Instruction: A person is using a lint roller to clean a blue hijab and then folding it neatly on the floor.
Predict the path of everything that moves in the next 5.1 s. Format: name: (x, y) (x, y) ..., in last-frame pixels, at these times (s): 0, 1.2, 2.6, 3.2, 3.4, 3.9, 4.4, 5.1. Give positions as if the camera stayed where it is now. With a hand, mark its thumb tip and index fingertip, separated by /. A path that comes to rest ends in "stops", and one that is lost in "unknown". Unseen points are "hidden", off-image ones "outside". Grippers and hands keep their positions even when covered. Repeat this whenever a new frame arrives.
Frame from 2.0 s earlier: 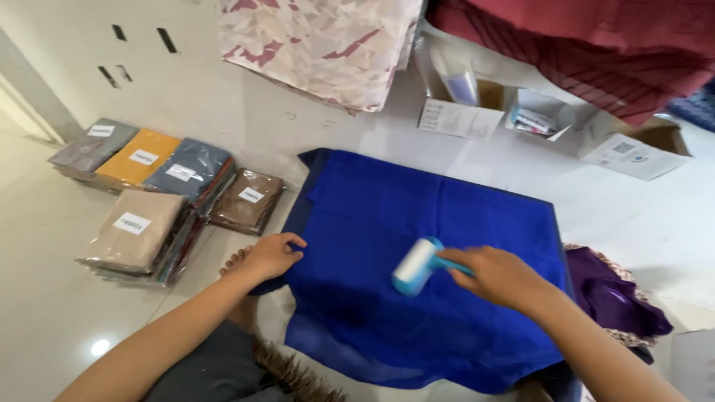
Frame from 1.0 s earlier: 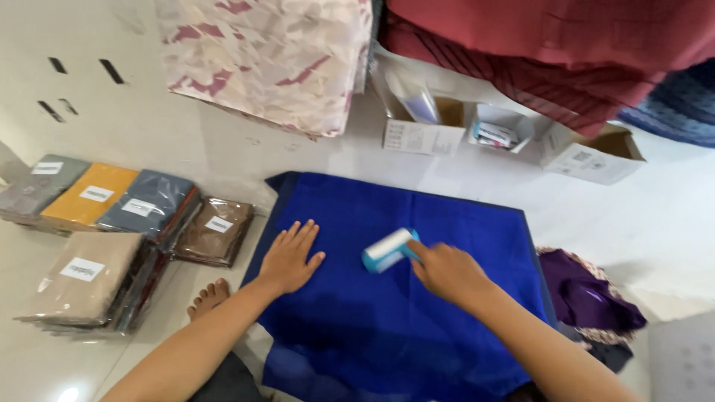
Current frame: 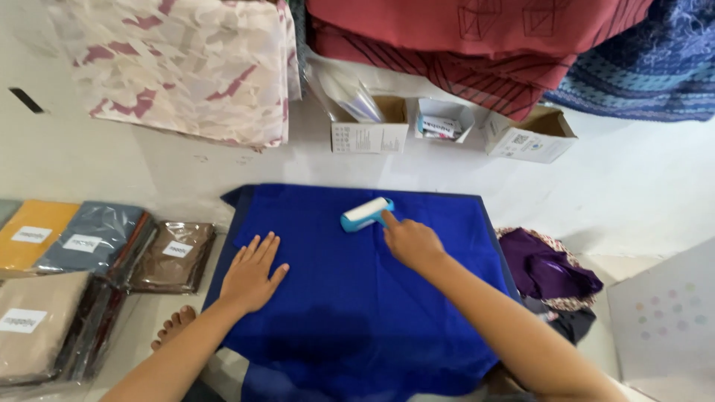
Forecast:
blue hijab: (363, 290) (363, 290) (363, 290) (363, 290) (363, 290) (363, 290) (363, 290) (372, 304)
teal and white lint roller: (370, 214) (422, 235) (513, 320) (469, 203) (471, 205) (578, 135) (557, 144) (557, 144)
left hand: (286, 267)/(276, 241) (286, 268)/(277, 242) (293, 270)/(282, 242) (289, 271)/(278, 243) (285, 274)/(271, 245) (269, 269)/(264, 245) (212, 368)/(217, 361) (236, 356)/(229, 340)
right hand: (390, 231)/(385, 212) (446, 244)/(443, 231) (548, 316)/(534, 304) (487, 216)/(490, 204) (492, 221)/(494, 203) (620, 171)/(621, 147) (575, 233)/(563, 237) (508, 359)/(513, 368)

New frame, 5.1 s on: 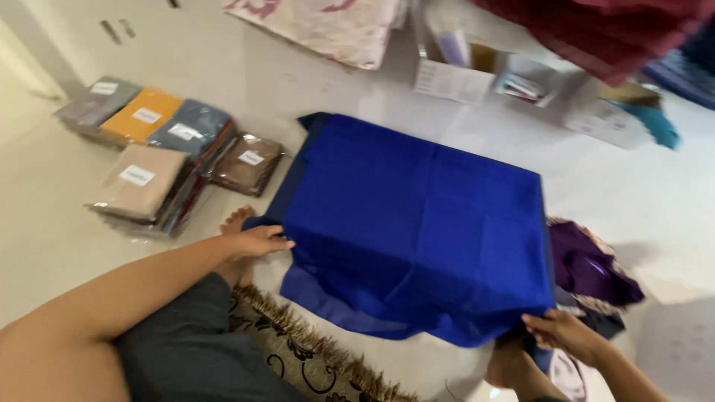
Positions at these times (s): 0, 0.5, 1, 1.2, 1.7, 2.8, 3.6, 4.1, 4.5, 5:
blue hijab: (416, 232) (421, 230) (435, 214) (428, 210) (422, 213) (415, 211) (424, 211) (429, 214) (425, 210) (421, 206)
teal and white lint roller: (648, 121) (648, 121) (648, 121) (648, 121) (648, 121) (648, 121) (646, 114) (656, 100) (545, 172) (369, 190)
left hand: (290, 246)/(283, 236) (289, 244)/(275, 246) (317, 112)/(317, 118) (333, 111)/(326, 116) (343, 134)/(332, 132) (299, 192)/(288, 185) (313, 197)/(304, 192) (321, 193)/(316, 199) (310, 197)/(306, 201) (301, 215)/(290, 196)
right hand: (527, 320)/(530, 329) (552, 333)/(553, 340) (603, 207)/(597, 206) (573, 197)/(578, 199) (543, 196)/(548, 202) (679, 190)/(670, 183) (649, 127)/(682, 108) (675, 127)/(701, 102) (620, 195)/(609, 181) (406, 211)/(394, 189)

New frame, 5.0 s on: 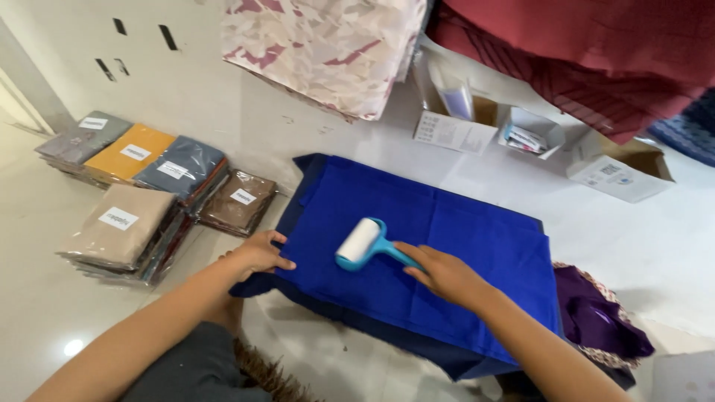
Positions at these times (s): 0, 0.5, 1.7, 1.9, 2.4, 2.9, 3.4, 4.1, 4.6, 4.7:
teal and white lint roller: (369, 245) (355, 239) (405, 223) (465, 290) (456, 243) (473, 248) (525, 316) (545, 301) (552, 276) (544, 253)
left hand: (296, 267)/(284, 244) (291, 256)/(283, 243) (330, 262)/(329, 229) (329, 264)/(329, 231) (326, 264)/(325, 232) (323, 263)/(321, 228) (322, 266)/(322, 231) (319, 267)/(319, 231) stops
right hand: (409, 269)/(395, 244) (387, 259)/(377, 239) (429, 239)/(428, 224) (494, 302)/(488, 282) (476, 261)/(479, 245) (497, 262)/(494, 242) (553, 324)/(552, 305) (571, 319)/(569, 297) (564, 294)/(577, 277) (553, 274)/(567, 256)

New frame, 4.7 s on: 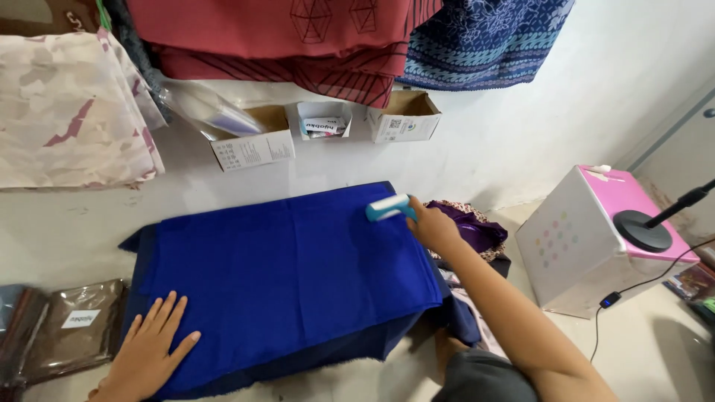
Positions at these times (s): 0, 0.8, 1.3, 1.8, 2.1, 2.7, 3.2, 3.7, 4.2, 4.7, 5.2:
blue hijab: (293, 285) (293, 285) (293, 285) (282, 267) (290, 264) (294, 255) (291, 257) (294, 256) (285, 257) stops
teal and white lint roller: (391, 208) (424, 131) (422, 123) (426, 118) stops
left hand: (196, 340)/(180, 301) (191, 363)/(186, 317) outside/(174, 369) (147, 372)/(141, 362) (141, 344)/(144, 336) (138, 333)/(134, 314) (124, 341)/(149, 343) (154, 323)/(160, 317) (135, 326)/(142, 316) (117, 330)/(121, 326) (108, 333)/(106, 316)
right hand: (409, 221)/(412, 200) (460, 161)/(460, 142) (440, 132)/(443, 117) (406, 291)/(395, 249) (420, 321)/(394, 294) (419, 277)/(417, 270) (415, 278)/(420, 273) (425, 271)/(420, 251) (423, 275)/(417, 269) (426, 284)/(434, 278) (435, 286)/(435, 280)

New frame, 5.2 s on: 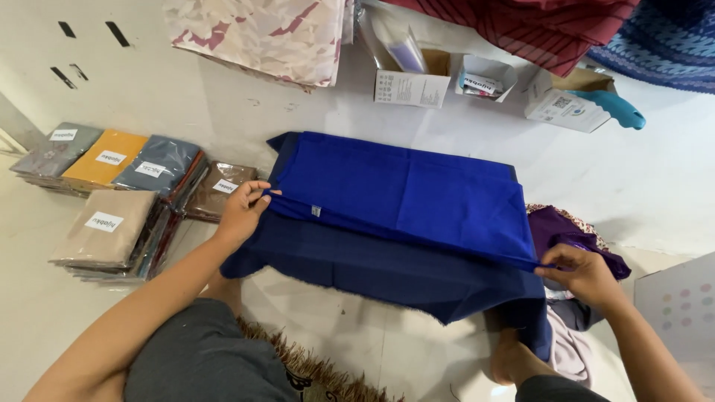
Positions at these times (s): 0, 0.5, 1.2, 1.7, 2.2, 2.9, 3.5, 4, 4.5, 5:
blue hijab: (402, 198) (403, 196) (392, 223) (395, 220) (392, 209) (392, 222) (383, 324) (392, 298) (389, 234) (390, 232)
left hand: (268, 201)/(269, 189) (267, 201)/(274, 197) (292, 174)/(291, 176) (303, 175)/(302, 172) (301, 151)/(297, 151) (293, 193)/(288, 190) (276, 258)/(270, 263) (231, 233)/(238, 238) (272, 125)/(268, 130) (306, 145)/(301, 148)
right hand: (540, 277)/(543, 271) (542, 276)/(553, 269) (514, 231)/(518, 220) (514, 212)/(520, 208) (504, 189)/(511, 187) (508, 231)/(508, 229) (523, 312)/(517, 305) (610, 296)/(616, 299) (568, 157)/(571, 151) (506, 181)/(511, 185)

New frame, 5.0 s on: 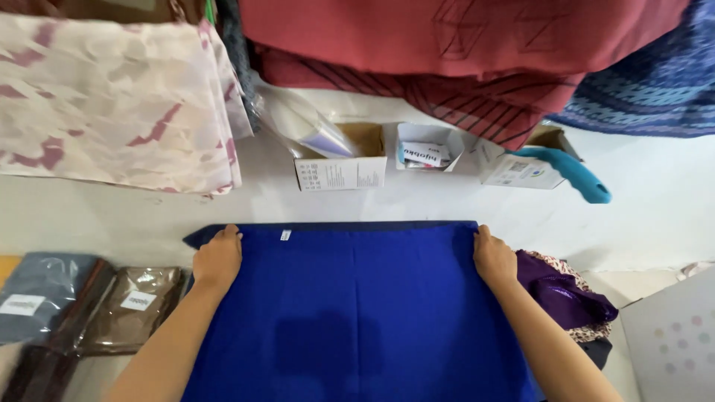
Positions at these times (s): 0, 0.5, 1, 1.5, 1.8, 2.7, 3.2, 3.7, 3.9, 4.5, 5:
blue hijab: (357, 315) (365, 336) stops
teal and white lint roller: (564, 168) (564, 168) (564, 168) (564, 168) (564, 168) (407, 327) (207, 353) (308, 377) outside (228, 247) (349, 343)
left hand: (237, 234)/(233, 236) (335, 266)/(332, 242) (283, 267)/(270, 240) (266, 338)/(267, 298) (221, 337)/(211, 298) (171, 350)/(169, 323) (156, 351)/(158, 326) (205, 380)/(206, 340) (233, 385)/(221, 337) (228, 384)/(218, 338) (238, 375)/(226, 332)
right hand: (478, 238)/(483, 240) (384, 272)/(387, 247) (449, 250)/(469, 229) (467, 330)/(465, 291) (567, 266)/(564, 264) (480, 346)/(470, 318) (257, 357)/(230, 333) (346, 385)/(328, 358) outside/(391, 374) (258, 259)/(251, 240) (380, 347)/(372, 324)

